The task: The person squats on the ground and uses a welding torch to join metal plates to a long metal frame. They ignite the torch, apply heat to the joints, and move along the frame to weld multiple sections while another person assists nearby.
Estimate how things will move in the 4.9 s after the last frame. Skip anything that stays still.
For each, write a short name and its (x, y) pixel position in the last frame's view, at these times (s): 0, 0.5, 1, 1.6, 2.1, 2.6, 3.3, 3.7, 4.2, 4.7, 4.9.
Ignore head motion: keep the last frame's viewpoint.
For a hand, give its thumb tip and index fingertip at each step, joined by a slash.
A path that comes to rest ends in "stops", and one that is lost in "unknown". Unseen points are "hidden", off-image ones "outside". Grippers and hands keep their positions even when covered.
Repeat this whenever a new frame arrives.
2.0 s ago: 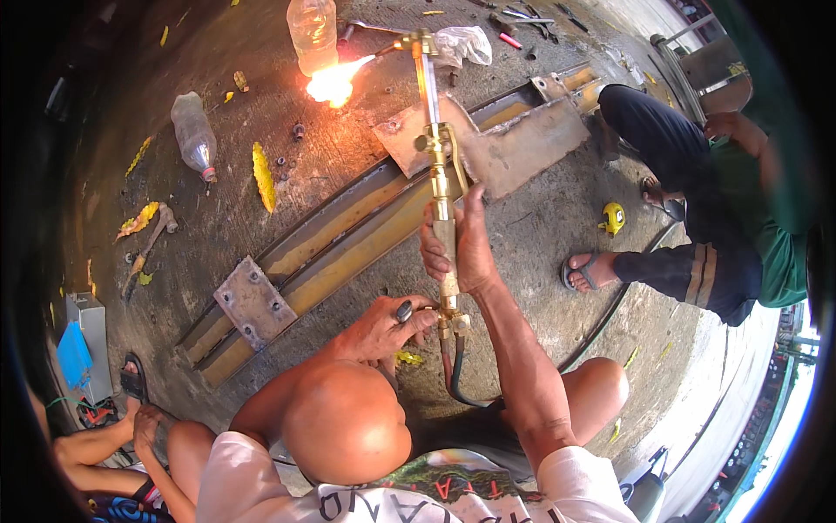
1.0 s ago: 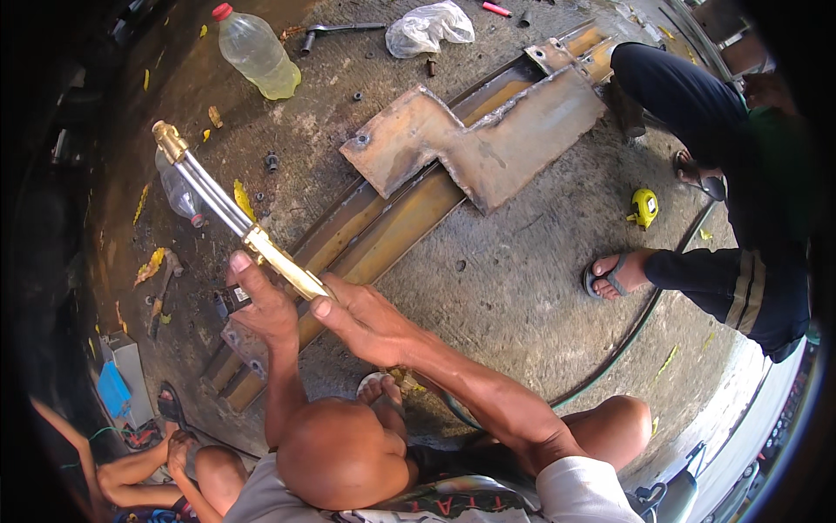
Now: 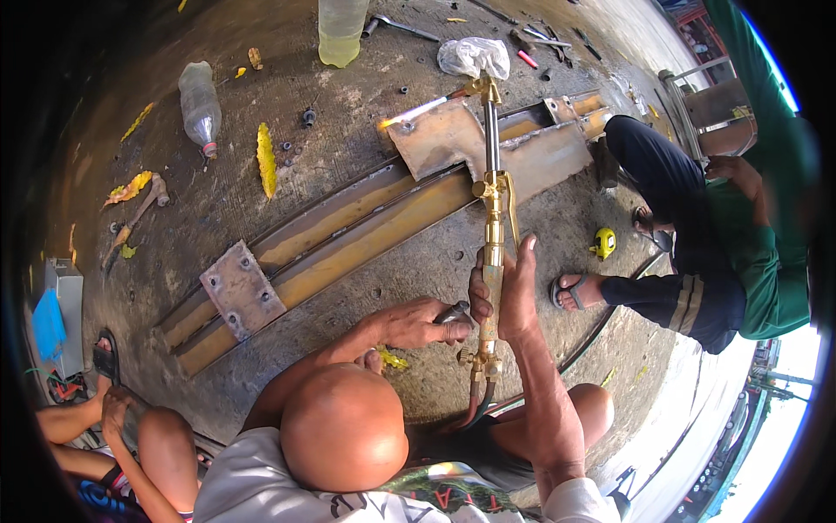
brass gas cutting torch: (494, 216) (475, 219) (466, 223) stops
small black lighter: (452, 314) (441, 200) (433, 202) stops
left hand: (469, 314)/(456, 321) (460, 196)/(454, 202) (454, 200)/(450, 207) stops
right hand: (538, 235)/(480, 266) (508, 235)/(466, 266) (493, 241)/(459, 273) (489, 243)/(457, 276) (489, 241)/(457, 276) (489, 239)/(459, 277) (486, 240)/(459, 272) stops

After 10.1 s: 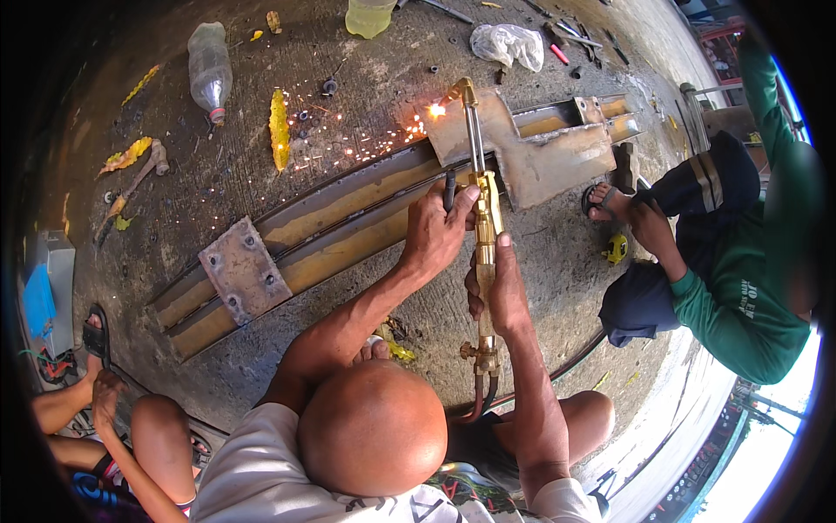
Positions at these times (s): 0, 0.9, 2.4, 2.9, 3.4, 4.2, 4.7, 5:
brass gas cutting torch: (485, 214) (484, 214) (483, 218) (499, 214) (588, 211) (458, 253) (460, 236) (465, 233)
small black lighter: (449, 191) (449, 190) (448, 194) (456, 191) (487, 237) hidden hidden hidden
left hand: (474, 188)/(469, 200) (472, 188)/(472, 197) (470, 192)/(472, 199) (482, 189)/(478, 177) (509, 244)/(483, 244) (494, 337)/(501, 327) (472, 355)/(485, 339) (465, 359)/(478, 341)
right hand: (508, 234)/(475, 267) (507, 234)/(474, 267) (505, 236)/(474, 268) (532, 239)/(481, 262) (617, 253)/(553, 264) (469, 337)/(458, 305) (466, 326)/(452, 282) (471, 325)/(456, 280)

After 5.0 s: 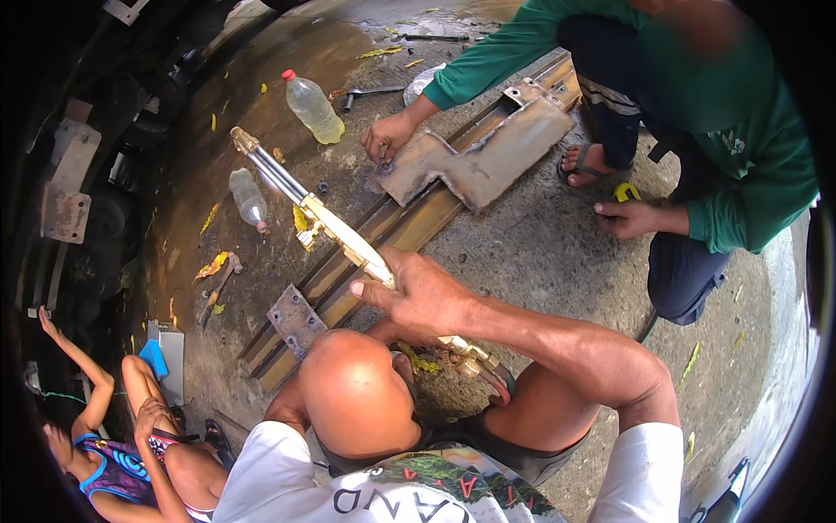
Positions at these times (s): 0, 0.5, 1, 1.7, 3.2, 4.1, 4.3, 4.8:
brass gas cutting torch: (342, 235) (344, 235) (347, 236) (373, 220) (435, 202) (448, 210) (453, 214) (448, 218)
small black lighter: hidden hidden hidden (354, 254) (388, 207) (422, 219) (429, 221) (422, 222)
left hand: (387, 324)/(411, 315) (385, 319)/(409, 308) (381, 309)/(404, 295) (370, 251)/(390, 241) (415, 199)/(446, 201) (434, 205)/(454, 217) (442, 211)/(460, 218) (437, 211)/(455, 211)
right hand: (359, 288)/(373, 270) (360, 287)/(372, 271) (359, 287)/(372, 271) (374, 274)/(383, 261) (475, 194)/(439, 240) (457, 205)/(461, 240) stops

